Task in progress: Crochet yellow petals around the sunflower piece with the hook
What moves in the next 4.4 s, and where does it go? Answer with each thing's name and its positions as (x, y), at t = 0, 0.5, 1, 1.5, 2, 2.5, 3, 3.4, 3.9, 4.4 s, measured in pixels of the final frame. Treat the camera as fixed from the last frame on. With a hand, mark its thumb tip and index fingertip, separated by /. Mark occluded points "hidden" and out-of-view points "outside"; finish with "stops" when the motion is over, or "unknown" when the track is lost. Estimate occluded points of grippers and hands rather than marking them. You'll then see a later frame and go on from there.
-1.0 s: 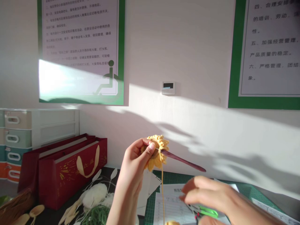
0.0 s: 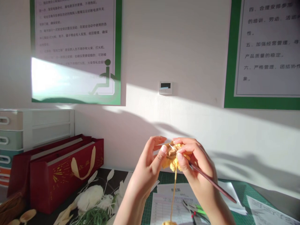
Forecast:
yellow crocheted sunflower: (173, 156) (183, 140) (169, 152) (166, 153) (169, 153) (163, 151) (162, 153) (161, 153) (162, 158) (166, 161)
crochet hook with dark red handle: (206, 176) (207, 172) (198, 170) (191, 174) (194, 173) (200, 171) (200, 167) (196, 167) (203, 175) (210, 170)
left hand: (166, 144)/(166, 141) (196, 177)/(180, 159) (135, 148)/(125, 137) (162, 148)/(163, 130) (154, 142)/(153, 158) (176, 162)/(157, 125) (176, 155)/(151, 124) (173, 152)/(153, 127) (174, 155)/(158, 132) (173, 156)/(163, 133)
right hand: (179, 156)/(177, 156) (191, 148)/(191, 143) (178, 151)/(176, 150) (172, 154)/(172, 151) (176, 154)/(175, 151) (180, 154)/(180, 153) (179, 154)/(180, 157) (175, 156)/(177, 158) (177, 161)/(179, 164) (181, 158)/(185, 160)

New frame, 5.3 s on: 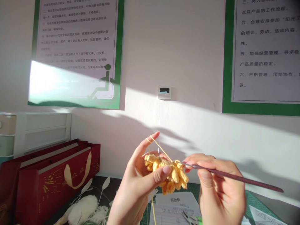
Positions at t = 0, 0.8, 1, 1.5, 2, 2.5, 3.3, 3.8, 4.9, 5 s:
yellow crocheted sunflower: (168, 173) (165, 173) (166, 174) (164, 175) (165, 176) (165, 178) (173, 192) (167, 182) (165, 177) (165, 177)
crochet hook with dark red handle: (228, 176) (192, 160) (195, 162) (208, 170) (204, 169) (196, 164) (199, 161) (191, 161) (199, 163) (200, 163)
left hand: (172, 164)/(157, 134) (172, 167)/(159, 136) (175, 169)/(159, 136) (167, 157)/(158, 135) (177, 174)/(158, 134) (177, 180)/(169, 145) (182, 204)/(175, 146) (182, 185)/(174, 149) (181, 178)/(169, 149) (183, 178)/(169, 149)
right hand: (202, 167)/(202, 167) (189, 156)/(190, 161) (189, 158)/(191, 164) (188, 166)/(191, 169) (190, 170)/(190, 170) (191, 164)/(189, 167) (202, 161)/(195, 167) (190, 154)/(187, 165) (194, 155)/(194, 170) (194, 155)/(194, 170)

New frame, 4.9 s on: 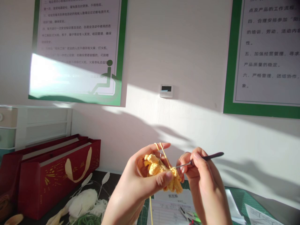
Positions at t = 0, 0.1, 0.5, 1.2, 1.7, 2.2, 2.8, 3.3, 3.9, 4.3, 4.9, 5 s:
yellow crocheted sunflower: (164, 173) (164, 173) (164, 174) (165, 175) (165, 176) (165, 174) (168, 173) (168, 173) (170, 174) stops
crochet hook with dark red handle: (198, 161) (199, 161) (202, 162) (200, 161) (181, 162) (190, 161) (205, 163) (209, 164) (231, 198) (199, 193) (216, 197) (215, 199)
left hand: (180, 174)/(168, 146) (181, 174)/(169, 146) (181, 175)/(169, 146) (180, 174)/(170, 147) (180, 176)/(173, 151) (180, 175)/(165, 137) (180, 174)/(164, 137) (182, 175)/(165, 139) (183, 173)/(164, 139) stops
right hand: (193, 153)/(192, 167) (193, 153)/(192, 168) (194, 153)/(193, 168) (192, 153)/(191, 170) (180, 153)/(181, 165) (183, 153)/(185, 164) (194, 162)/(193, 163) (201, 163)/(198, 164) (203, 180)/(209, 184) (204, 183)/(193, 169) (208, 186)/(205, 184) (205, 187)/(200, 187)

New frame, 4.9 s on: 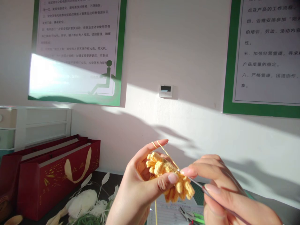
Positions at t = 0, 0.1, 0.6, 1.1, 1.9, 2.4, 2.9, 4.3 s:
crochet hook with dark red handle: (216, 198) (215, 200) (199, 200) (220, 200) (201, 200) (204, 203) (211, 204) hidden
left hand: (183, 174)/(165, 142) (182, 173)/(164, 142) (185, 174)/(166, 141) (187, 177)/(165, 141) (188, 176)/(165, 140) (186, 173)/(166, 140) (185, 176)/(166, 141) (190, 174)/(165, 141)
right hand: (208, 186)/(204, 185) (204, 188)/(199, 188) (199, 192)/(187, 174) (209, 189)/(208, 189) (204, 194)/(188, 178) (217, 196)/(192, 177) (217, 190)/(201, 181) unknown

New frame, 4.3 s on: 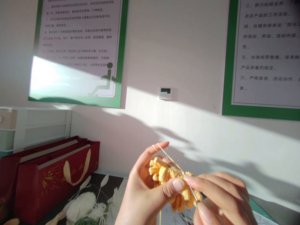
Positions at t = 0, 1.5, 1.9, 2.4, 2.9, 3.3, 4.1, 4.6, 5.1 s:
yellow crocheted sunflower: (174, 182) (174, 181) (174, 182) (170, 179) (170, 178) (168, 175) (166, 174) (169, 176) (172, 182)
crochet hook with dark red handle: hidden (237, 196) (222, 172) (193, 163) (192, 163) (205, 202) (200, 194) (217, 195) (215, 179)
left hand: (190, 179)/(166, 144) (185, 176)/(161, 138) (181, 176)/(166, 142) (180, 171)/(168, 145) (180, 171)/(166, 144) (181, 170)/(162, 141) (181, 169)/(157, 138) (179, 168)/(159, 139) (180, 173)/(163, 141)

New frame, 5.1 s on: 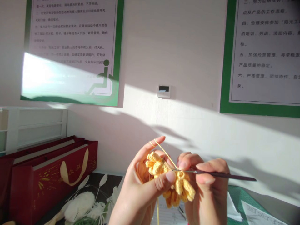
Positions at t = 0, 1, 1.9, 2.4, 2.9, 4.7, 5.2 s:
yellow crocheted sunflower: (171, 179) (170, 178) (171, 179) (172, 181) (168, 174) (184, 174) (178, 173)
crochet hook with dark red handle: (214, 174) (201, 197) (209, 197) (199, 203) (199, 192) (219, 193) (206, 194)
left hand: (178, 169)/(161, 139) (180, 169)/(160, 138) (181, 169)/(159, 139) (182, 173)/(161, 140) (181, 170)/(160, 139) (175, 167)/(164, 136) (172, 163)/(160, 137)
right hand: (204, 176)/(203, 174) (201, 191)/(188, 173) (200, 187)/(197, 182) (223, 199)/(197, 182) (198, 186)/(192, 179) (204, 176)/(202, 179) (205, 182)/(198, 181)

